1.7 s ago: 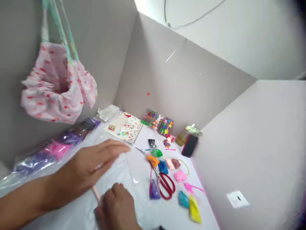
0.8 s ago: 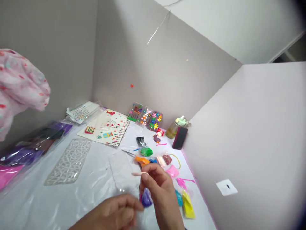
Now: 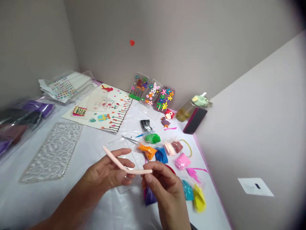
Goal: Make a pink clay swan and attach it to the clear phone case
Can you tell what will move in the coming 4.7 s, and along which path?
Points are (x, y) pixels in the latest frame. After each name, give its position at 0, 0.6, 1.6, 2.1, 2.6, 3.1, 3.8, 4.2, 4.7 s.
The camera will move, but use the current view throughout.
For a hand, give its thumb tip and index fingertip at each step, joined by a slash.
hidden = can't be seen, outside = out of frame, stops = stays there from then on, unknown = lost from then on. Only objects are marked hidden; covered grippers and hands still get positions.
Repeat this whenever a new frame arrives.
pink clay piece (swan): (125, 169) (119, 178) (116, 176) (119, 179) (120, 177) (121, 179) (126, 185) stops
left hand: (127, 166)/(128, 154) (129, 178)/(126, 161) (128, 178)/(127, 158) (130, 180)/(129, 168) (128, 180)/(127, 179) (125, 180)/(122, 182) (131, 192)/(131, 185) (130, 189)/(129, 186) (128, 188)/(126, 189)
right hand: (145, 173)/(142, 170) (139, 174)/(140, 169) (133, 184)/(124, 173) (129, 189)/(125, 181) (131, 186)/(137, 169) (136, 182)/(131, 180) (133, 187)/(131, 190) (123, 199)/(120, 182) (124, 198)/(120, 182)

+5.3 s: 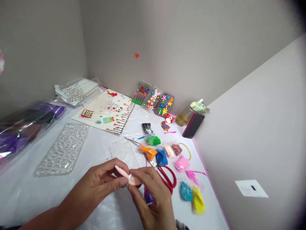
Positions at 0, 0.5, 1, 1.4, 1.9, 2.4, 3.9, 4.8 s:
pink clay piece (swan): (130, 178) (133, 180) (135, 180) (135, 180) (132, 181) (132, 183) (133, 183) (130, 186)
left hand: (132, 177)/(129, 179) (129, 176)/(126, 172) (121, 169)/(123, 170) (117, 166)/(121, 170) (121, 169)/(121, 175) (121, 172)/(117, 177) (119, 174)/(128, 173) (123, 182)/(123, 179)
right hand: (130, 185)/(124, 174) (130, 185)/(128, 178) (130, 184)/(128, 179) (130, 186)/(128, 181) (127, 186)/(121, 173) (127, 188)/(121, 176) (129, 189)/(123, 179) (124, 194)/(129, 187)

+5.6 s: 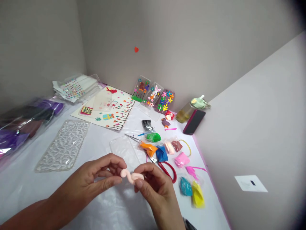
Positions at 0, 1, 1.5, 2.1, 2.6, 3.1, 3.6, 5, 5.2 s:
pink clay piece (swan): (131, 177) (131, 177) (130, 177) (129, 175) (125, 183) (128, 176) (125, 178) (119, 188) (119, 188)
left hand: (126, 177)/(125, 174) (129, 178)/(125, 175) (130, 177)/(126, 175) (126, 169)/(125, 165) (128, 172)/(126, 178) (127, 176)/(128, 162) (128, 181)/(129, 171) (122, 181)/(124, 176) (123, 181)/(124, 178)
right hand: (133, 178)/(133, 177) (127, 180)/(130, 180) (126, 181)/(129, 181) (127, 176)/(130, 178) (117, 188)/(126, 182) (125, 179)/(129, 174) (123, 184)/(127, 177) (115, 194)/(124, 184) (115, 193)/(123, 184)

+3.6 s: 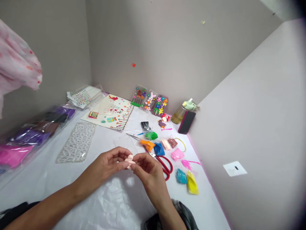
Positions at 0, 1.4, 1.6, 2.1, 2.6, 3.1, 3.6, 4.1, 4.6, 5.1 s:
pink clay piece (swan): (130, 161) (125, 173) (125, 174) (125, 168) (124, 169) (120, 154) (115, 149) (113, 160) (109, 162) (108, 163)
plain clear phone case: (124, 143) (124, 143) (124, 143) (124, 143) (124, 143) (124, 143) (112, 177) (105, 188) stops
left hand: (132, 161)/(132, 157) (127, 161)/(129, 161) (128, 161)/(129, 162) (128, 163)/(128, 154) (128, 163)/(127, 158) (121, 151)/(121, 145) (117, 145)/(115, 141) (114, 158)/(114, 151) (101, 161)/(102, 156) (99, 164)/(103, 157)
right hand: (128, 164)/(131, 161) (123, 170)/(129, 165) (123, 169)/(128, 165) (126, 165)/(129, 165) (125, 166)/(129, 164) (135, 157)/(136, 152) (123, 162)/(123, 155) (115, 163)/(115, 156) (112, 164)/(112, 158) (111, 165)/(111, 159)

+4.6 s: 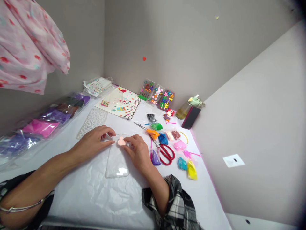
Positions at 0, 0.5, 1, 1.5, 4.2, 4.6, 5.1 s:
pink clay piece (swan): (121, 141) (120, 143) (122, 142) (122, 143) (129, 142) stops
black clay packet: (152, 118) (152, 118) (152, 118) (152, 118) (151, 112) (144, 131) (146, 134)
left hand: (114, 140)/(114, 138) (112, 144)/(115, 139) (113, 144)/(115, 140) (115, 145)/(116, 141) (130, 122)/(132, 121) (138, 134)/(141, 131) (138, 136)/(139, 139)
right hand: (122, 146)/(122, 141) (121, 147)/(121, 141) (125, 146)/(121, 141) (129, 146)/(123, 141) (147, 109)/(149, 108) (148, 124)/(143, 128) (148, 129)/(147, 133)

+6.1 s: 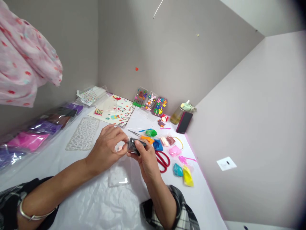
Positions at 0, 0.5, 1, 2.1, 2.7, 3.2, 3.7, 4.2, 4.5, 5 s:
black clay packet: (135, 146) (143, 143) (145, 141) (145, 143) (144, 144) (144, 144) (144, 145) (143, 145) (143, 145) (139, 146)
tiny bit of black clay: hidden (121, 133) (119, 134) (120, 138) (119, 137) (117, 135) (118, 134) (119, 137) (120, 137) (125, 148)
left hand: (127, 144)/(126, 145) (123, 132)/(122, 132) (123, 135)/(127, 132) (124, 135)/(121, 137) (123, 136)/(123, 134) (121, 133)/(121, 133) (121, 134)/(122, 133) (123, 136)/(121, 137) (123, 135)/(121, 137) (128, 145)/(125, 145)
right hand: (135, 139)/(135, 143) (147, 137)/(143, 139) (151, 137)/(147, 139) (149, 138)/(145, 141) (149, 139)/(145, 141) (149, 139)/(145, 141) (149, 139)/(145, 141) (148, 139)/(145, 141) (147, 139)/(144, 142) (143, 140)/(140, 141)

